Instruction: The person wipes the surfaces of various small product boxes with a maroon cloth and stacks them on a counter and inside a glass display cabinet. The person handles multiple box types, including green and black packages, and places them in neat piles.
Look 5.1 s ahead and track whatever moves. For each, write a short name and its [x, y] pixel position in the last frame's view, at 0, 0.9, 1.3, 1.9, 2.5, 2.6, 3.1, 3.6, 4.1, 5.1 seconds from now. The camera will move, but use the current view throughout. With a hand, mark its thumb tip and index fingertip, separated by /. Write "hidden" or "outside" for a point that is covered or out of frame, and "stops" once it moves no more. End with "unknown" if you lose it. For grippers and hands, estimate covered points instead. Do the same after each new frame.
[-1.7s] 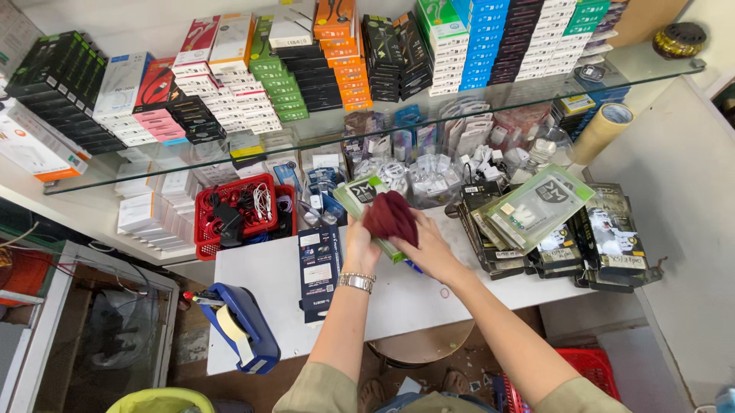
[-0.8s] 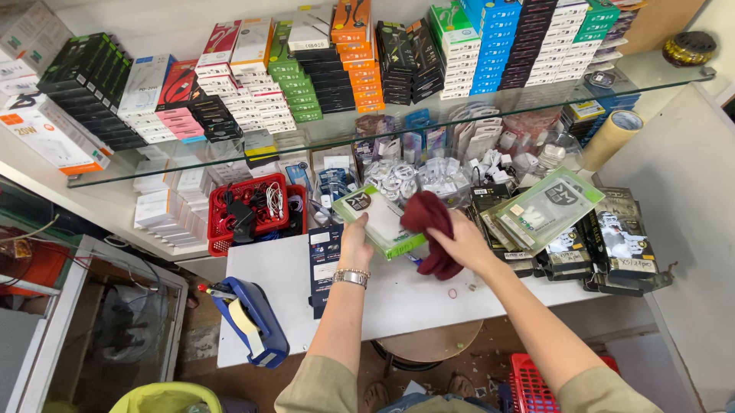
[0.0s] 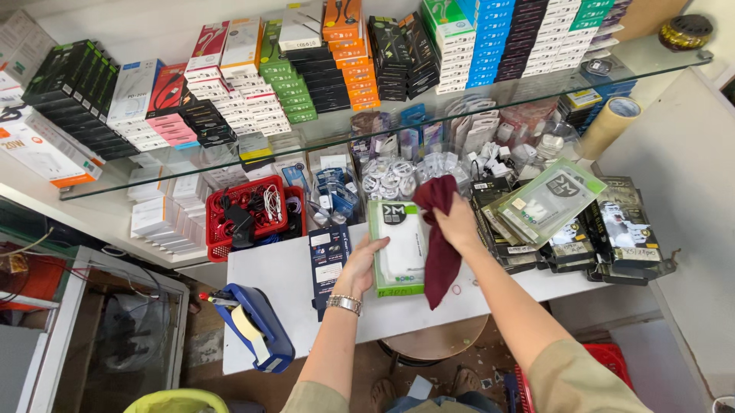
maroon cloth: [440, 233] [556, 238] [563, 250] [594, 234] [596, 225] [552, 229] [524, 219] [529, 239] [522, 239] [415, 261]
green-edged box with white insert: [397, 247] [388, 258] stops
green-edged clear case box: [548, 202] [548, 202] [568, 202] [540, 194] [518, 201] [509, 182] [520, 230] [507, 222] [471, 215] [417, 192]
left hand: [388, 239]/[389, 224] [484, 191]/[483, 190] [534, 199]/[517, 203] [520, 197]/[520, 197] [503, 204]/[505, 205] [507, 202]/[510, 205] [504, 220]/[511, 213] [486, 223]/[491, 212] [455, 213]/[459, 206] [413, 191]/[392, 183]
right hand: [435, 206]/[447, 192] [577, 218]/[564, 208] [595, 227]/[583, 223] [595, 226]/[613, 212] [582, 236]/[600, 224] [540, 243]/[572, 220] [524, 238]/[538, 209] [528, 216]/[514, 214] [525, 221]/[522, 212] [445, 194]/[412, 200]

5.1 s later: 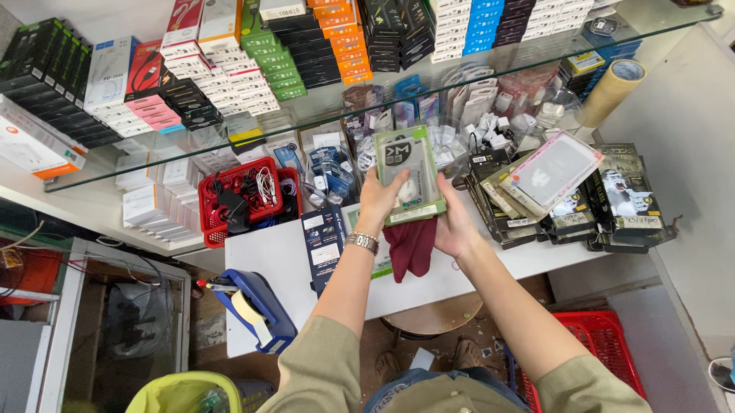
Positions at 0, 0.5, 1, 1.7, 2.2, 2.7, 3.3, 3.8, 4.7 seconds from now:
maroon cloth: [410, 244] [392, 173] [395, 182] [453, 193] [599, 223] [558, 239] [580, 182] [554, 201] [547, 200]
green-edged clear case box: [409, 174] [356, 174] [358, 197] [370, 241] [383, 239] stops
pink-edged clear case box: [552, 172] [552, 172] [552, 172] [552, 172] [547, 181] [542, 190] [539, 157] [495, 171] [493, 181]
left hand: [406, 173]/[386, 166] [363, 177]/[349, 175] [358, 191]/[345, 184] [381, 221]/[355, 210] [513, 179]/[503, 170] [529, 180]/[515, 179] [541, 171]/[546, 169] [498, 179]/[497, 181] [486, 191]/[487, 182]
right hand: [439, 176]/[405, 183] [390, 208]/[400, 190] [392, 199]/[401, 177] [464, 162]/[458, 165] [664, 191]/[634, 182] [571, 211]/[579, 203] [540, 213]/[569, 196] [552, 221]/[575, 203] [529, 214]/[540, 206]

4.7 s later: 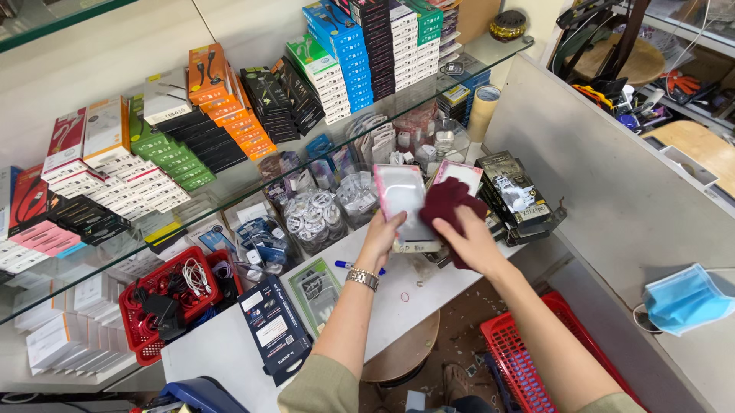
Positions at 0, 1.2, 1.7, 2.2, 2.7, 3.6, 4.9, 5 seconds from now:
maroon cloth: [450, 209] [360, 284] [376, 262] [430, 258] [482, 236] [450, 194] [433, 184] [440, 186]
pink-edged clear case box: [404, 205] [319, 227] [301, 273] [323, 292] stops
pink-edged white case box: [458, 178] [458, 178] [458, 178] [458, 178] [448, 190] [412, 176] [392, 197] [395, 199]
left hand: [402, 216]/[402, 207] [323, 229]/[307, 239] [303, 273]/[288, 284] [372, 237]/[356, 227] [426, 196]/[420, 197] [427, 185]/[431, 186] [399, 198]/[399, 196] [396, 200]/[397, 199]
right hand: [440, 226]/[448, 215] [355, 223]/[333, 233] [371, 231]/[366, 238] [423, 222]/[416, 230] [475, 205]/[480, 211] [436, 208]/[444, 187] [431, 172]/[439, 161] [442, 165]/[448, 159]

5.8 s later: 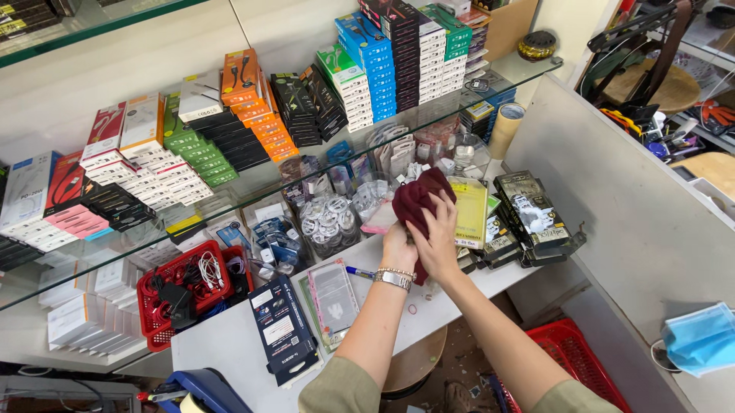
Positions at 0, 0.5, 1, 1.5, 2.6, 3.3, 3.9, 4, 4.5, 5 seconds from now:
maroon cloth: [421, 202] [423, 203] [456, 214] [438, 254] [396, 254] [380, 237] [381, 236] [392, 240] [392, 266] [412, 279]
pink-edged white case box: [388, 216] [386, 212] [409, 212] [409, 216] [370, 213] [347, 222] [344, 224] [349, 233] [329, 274] [329, 290]
left hand: [408, 214]/[415, 205] [406, 210]/[412, 204] [407, 219]/[410, 213] [407, 224]/[396, 214] [376, 218]/[395, 218] [358, 225]/[361, 222] [359, 226]/[362, 221] [354, 229]/[354, 223] [331, 271]/[320, 267] [362, 261]/[339, 249]
right hand: [412, 221]/[424, 203] [418, 213]/[429, 196] [466, 185]/[449, 187] [429, 224]/[423, 220] [386, 230]/[384, 224] [378, 267]/[377, 244] [385, 264]/[381, 240] [393, 253]/[392, 228] [396, 235]/[386, 239] [419, 243]/[409, 248]

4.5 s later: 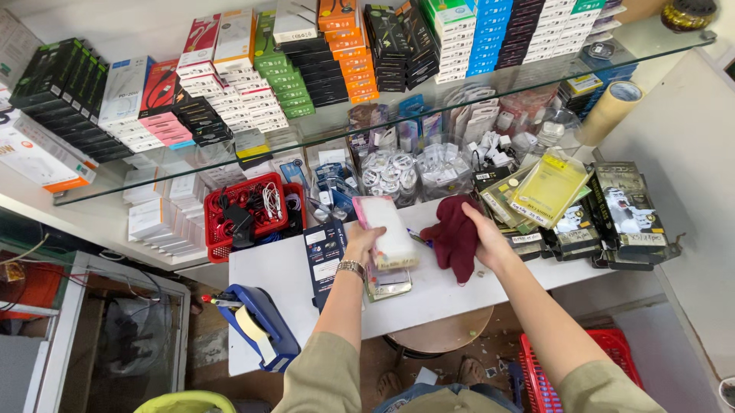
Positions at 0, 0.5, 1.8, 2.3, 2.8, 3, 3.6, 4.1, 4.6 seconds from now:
maroon cloth: [454, 235] [473, 252] [533, 253] [468, 263] [417, 260] [399, 255] [409, 261] [465, 254] [537, 275]
pink-edged white case box: [385, 231] [383, 247] stops
yellow case package: [548, 189] [548, 189] [519, 175] [446, 188] [338, 229] [306, 251] [285, 273] stops
left hand: [385, 228]/[372, 222] [418, 224]/[397, 208] [482, 201]/[484, 199] [421, 213]/[421, 212] [330, 251]/[333, 252] [303, 270]/[303, 274] [336, 258]/[327, 251] [440, 210]/[438, 209] [480, 191]/[475, 200]
right hand: [466, 204]/[451, 207] [491, 217]/[475, 220] [537, 217]/[530, 216] [469, 225]/[462, 225] [386, 238]/[404, 239] [364, 245]/[390, 240] [377, 241]/[390, 241] [449, 229]/[453, 235] [532, 244]/[524, 246]

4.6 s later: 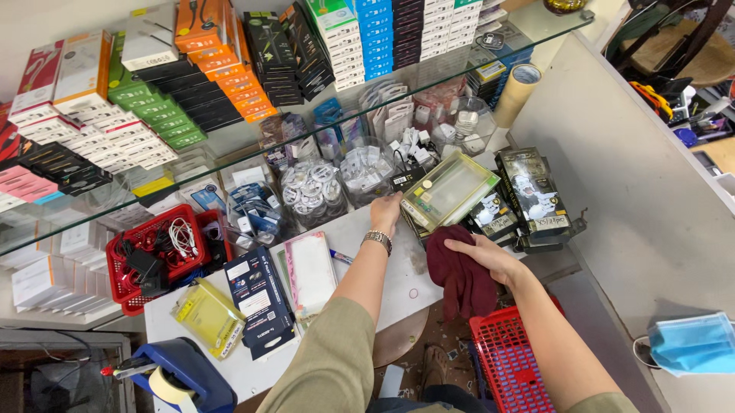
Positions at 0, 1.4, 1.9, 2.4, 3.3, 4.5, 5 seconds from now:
maroon cloth: [459, 272] [323, 277] [333, 271] [376, 261] [449, 262] [417, 263] [358, 236]
olive-edged clear case box: [449, 192] [247, 252] [218, 297] [206, 312] stops
clear box with lime corners: hidden [430, 196] [430, 196] [430, 196] [460, 193] [366, 210] [299, 218]
left hand: [400, 191]/[399, 200] [252, 284]/[259, 285] [232, 303]/[216, 320] [331, 227]/[327, 224] [424, 190]/[418, 196] [366, 201]/[378, 202] [331, 212]/[341, 210]
right hand: [449, 243]/[445, 243] [282, 267]/[302, 261] [292, 244]/[311, 246] [368, 232]/[369, 234] [466, 230]/[459, 231] [410, 235]/[406, 225] [347, 235]/[359, 217]

